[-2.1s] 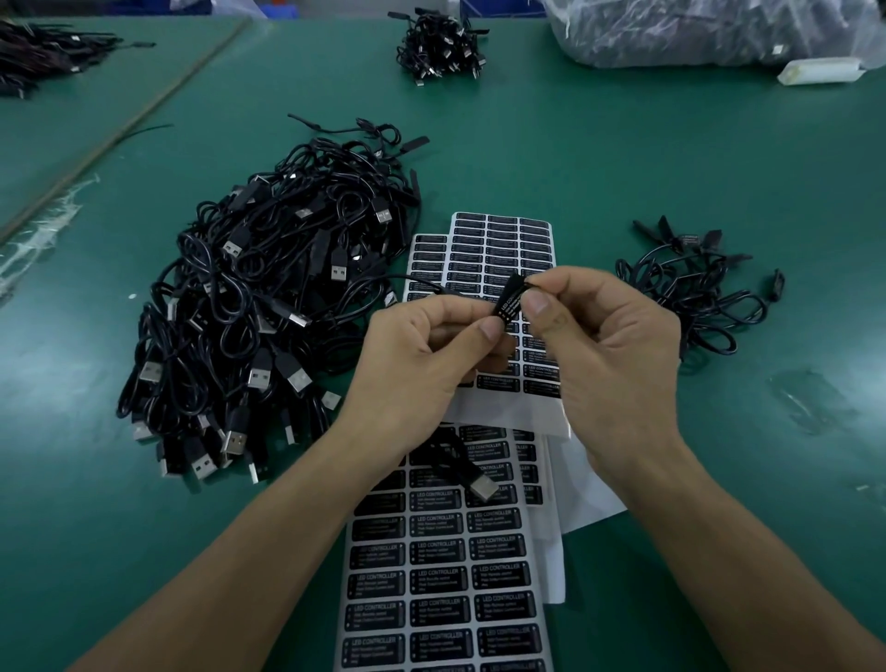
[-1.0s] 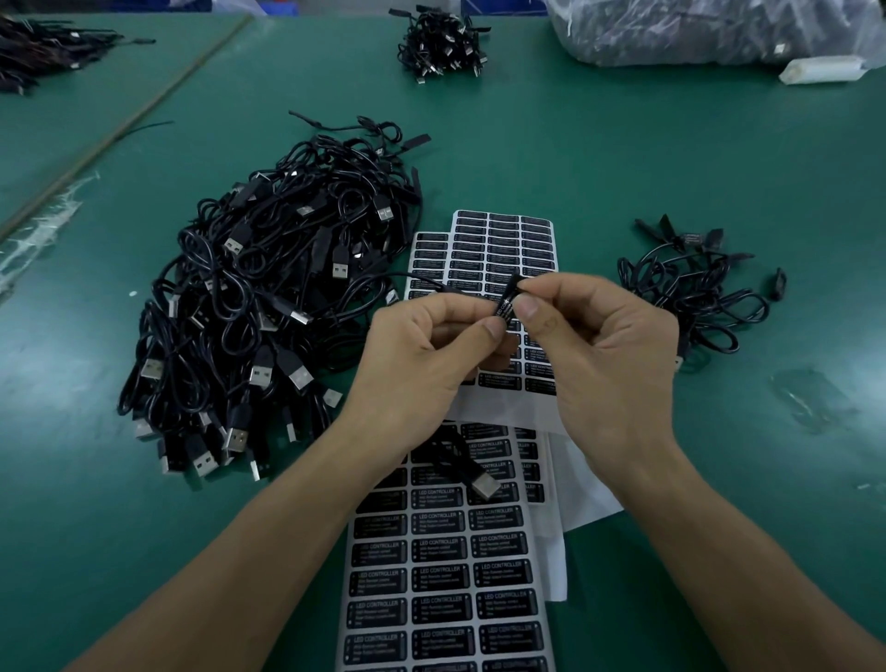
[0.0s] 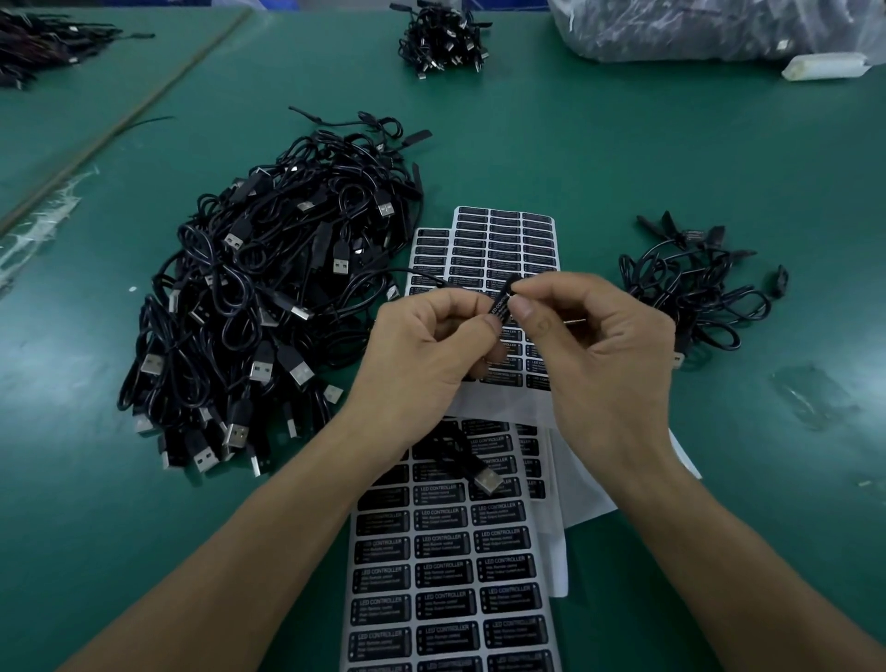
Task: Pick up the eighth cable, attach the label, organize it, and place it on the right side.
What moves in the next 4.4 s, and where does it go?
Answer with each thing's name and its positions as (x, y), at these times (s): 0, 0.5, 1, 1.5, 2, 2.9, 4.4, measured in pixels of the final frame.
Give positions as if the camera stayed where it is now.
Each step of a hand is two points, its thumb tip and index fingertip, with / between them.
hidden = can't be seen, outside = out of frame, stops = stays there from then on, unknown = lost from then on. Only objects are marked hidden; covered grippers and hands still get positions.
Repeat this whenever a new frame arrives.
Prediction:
black USB cable: (451, 449) (449, 449) (451, 450) (450, 450) (451, 451) (452, 449) (386, 334)
black label sticker: (503, 302) (531, 285) (513, 296) (512, 295) (513, 296) (508, 302) hidden
left hand: (493, 319)/(503, 332) (489, 312)/(507, 310) (495, 317)/(511, 313) (498, 319)/(510, 314) (499, 321)/(510, 316) (498, 321)/(509, 323) (285, 169)/(303, 190)
right hand: (515, 301)/(515, 282) (539, 285)/(536, 274) (521, 292)/(523, 282) (520, 290)/(524, 279) (522, 291)/(526, 280) (517, 295)/(519, 279) (432, 363)/(434, 374)

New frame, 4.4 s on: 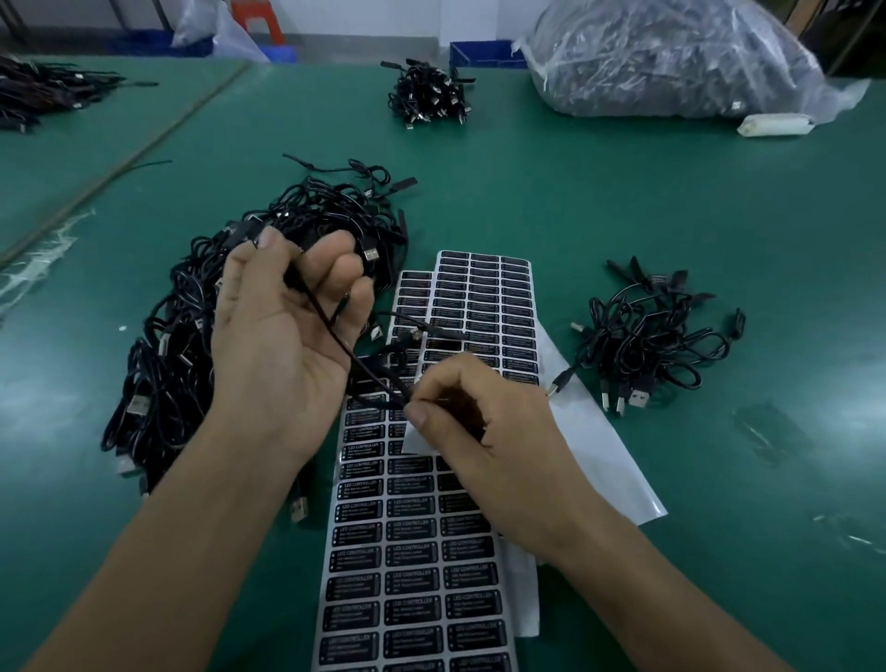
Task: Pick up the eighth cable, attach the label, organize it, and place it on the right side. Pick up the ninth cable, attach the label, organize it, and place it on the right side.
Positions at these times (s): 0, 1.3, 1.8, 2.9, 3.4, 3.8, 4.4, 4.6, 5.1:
black USB cable: (411, 337) (400, 344) (390, 358) (500, 371) (454, 321) (460, 329) (466, 332) (466, 335) (455, 337)
short sheet of black labels: (482, 333) (480, 353) (469, 345) (476, 364) (476, 364) (476, 364) (469, 364) stops
left hand: (276, 227)/(292, 247) (374, 334)/(365, 305) (362, 276)/(376, 266) (499, 391)/(494, 356) (455, 340)/(450, 346) (458, 346)/(459, 350) (459, 343)/(458, 351) (458, 351)/(450, 382) (467, 381)/(439, 395)
right hand: (410, 405)/(411, 416) (520, 373)/(531, 335) (470, 395)/(469, 370) (521, 371)/(516, 362) (547, 352)/(540, 332) (542, 355)/(527, 344) (501, 400)/(499, 411) (502, 394)/(499, 414) (500, 391)/(502, 423)

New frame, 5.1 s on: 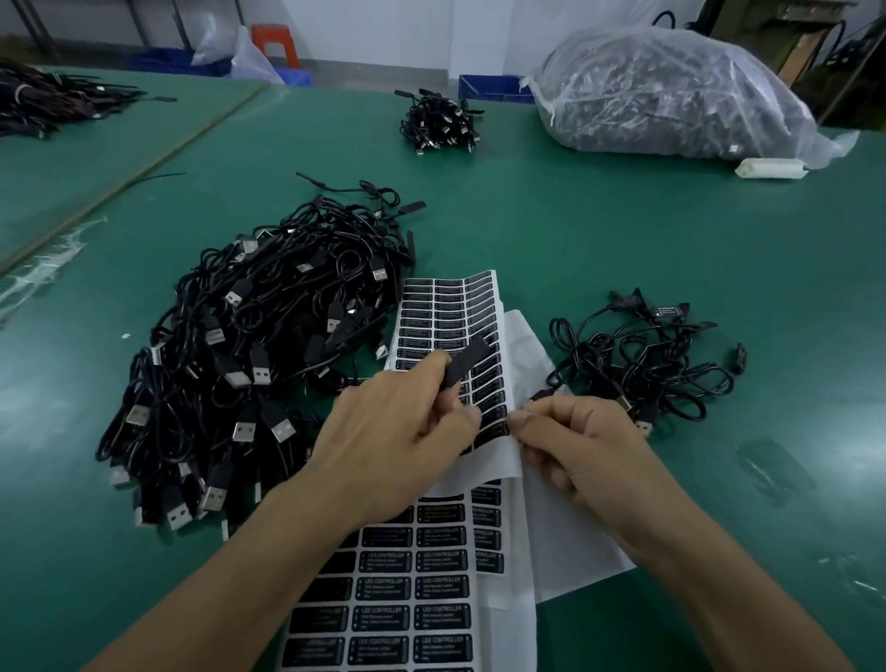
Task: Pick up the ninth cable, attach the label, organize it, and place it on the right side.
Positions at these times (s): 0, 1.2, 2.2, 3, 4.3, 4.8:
black USB cable: (464, 360) (438, 348) (417, 334) (424, 338) (476, 384) (476, 385)
short sheet of black labels: (473, 385) (466, 371) (453, 347) stops
black label sticker: (491, 432) (495, 416) (495, 375) (491, 386) (490, 368) (489, 368)
left hand: (473, 404)/(443, 418) (467, 418)/(423, 400) (469, 396)/(415, 382) (471, 387)/(431, 391) (478, 388)/(483, 422) (478, 391)/(487, 431)
right hand: (503, 416)/(505, 449) (503, 419)/(518, 457) (499, 382)/(489, 398) (492, 386)/(482, 399) (498, 370)/(488, 382) (496, 371)/(487, 383)

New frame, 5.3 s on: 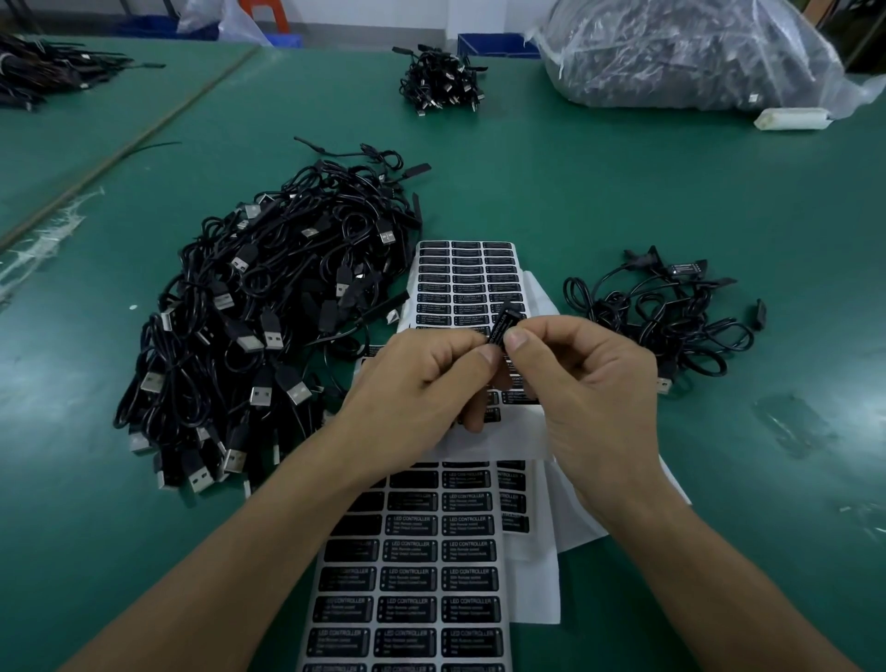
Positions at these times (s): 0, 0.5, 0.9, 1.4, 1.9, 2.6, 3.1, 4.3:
left hand: (495, 342)/(490, 396) (496, 347)/(495, 395) (499, 344)/(517, 389) (506, 344)/(534, 386) (500, 338)/(512, 380) (501, 342)/(518, 382) (500, 344)/(517, 384) (493, 346)/(501, 392)
right hand: (510, 333)/(500, 339) (511, 335)/(504, 341) (516, 331)/(509, 345) (516, 332)/(511, 347) (524, 321)/(520, 339) (520, 322)/(514, 339) (521, 323)/(513, 342) (513, 327)/(509, 339)

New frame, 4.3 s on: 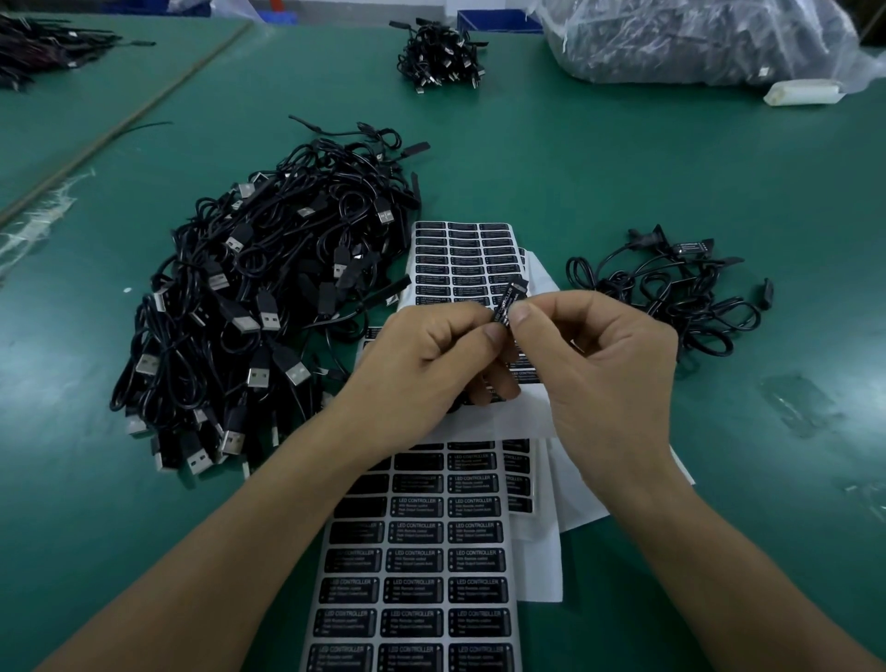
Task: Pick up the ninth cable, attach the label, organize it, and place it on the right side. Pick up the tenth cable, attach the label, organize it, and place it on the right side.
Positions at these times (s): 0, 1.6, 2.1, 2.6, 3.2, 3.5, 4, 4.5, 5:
black USB cable: (503, 313) (387, 329) (541, 267) (687, 271) stops
black USB cable: hidden (415, 413) (415, 413) (415, 413) (443, 395) (439, 323) (408, 262) (379, 237) (484, 339)
black label sticker: (511, 301) (302, 131) hidden hidden hidden hidden hidden hidden hidden
left hand: (494, 325)/(502, 372) (337, 150)/(374, 166) (289, 164)/(343, 160) (374, 254)/(365, 279) (477, 420)/(398, 386) (473, 351)/(411, 365) (399, 202)/(427, 251) (320, 185)/(328, 247) (515, 333)/(505, 326)
right hand: (515, 305)/(510, 317) (399, 411)/(408, 348) (486, 314)/(503, 270) (684, 262)/(748, 227) (491, 360)/(482, 351) (496, 363)/(488, 362) (462, 383)/(456, 325) (497, 328)/(489, 328) (495, 347)/(502, 340)

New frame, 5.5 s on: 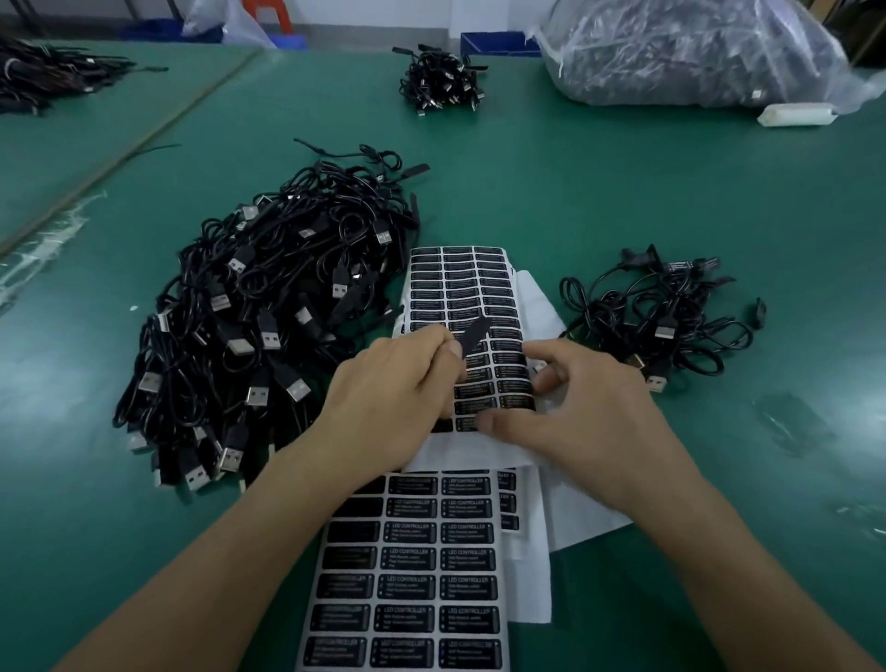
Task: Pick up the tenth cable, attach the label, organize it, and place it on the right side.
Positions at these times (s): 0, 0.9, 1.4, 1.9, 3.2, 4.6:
black USB cable: (471, 337) (457, 327) (448, 325) (446, 322) (414, 290) (477, 343)
short sheet of black labels: (482, 358) (482, 339) (475, 339) (476, 340) (455, 294) (455, 294)
black label sticker: hidden hidden hidden (478, 383) (478, 357) (485, 330)
left hand: (450, 340)/(455, 384) (471, 332)/(454, 387) (499, 410)/(429, 367) (475, 395)/(422, 367) (432, 316)/(446, 358) (494, 365)/(506, 346)
right hand: (474, 414)/(498, 362) (498, 396)/(498, 351) (486, 392)/(495, 346) (483, 389)/(492, 361) (482, 365)/(478, 381) (489, 336)/(478, 344)

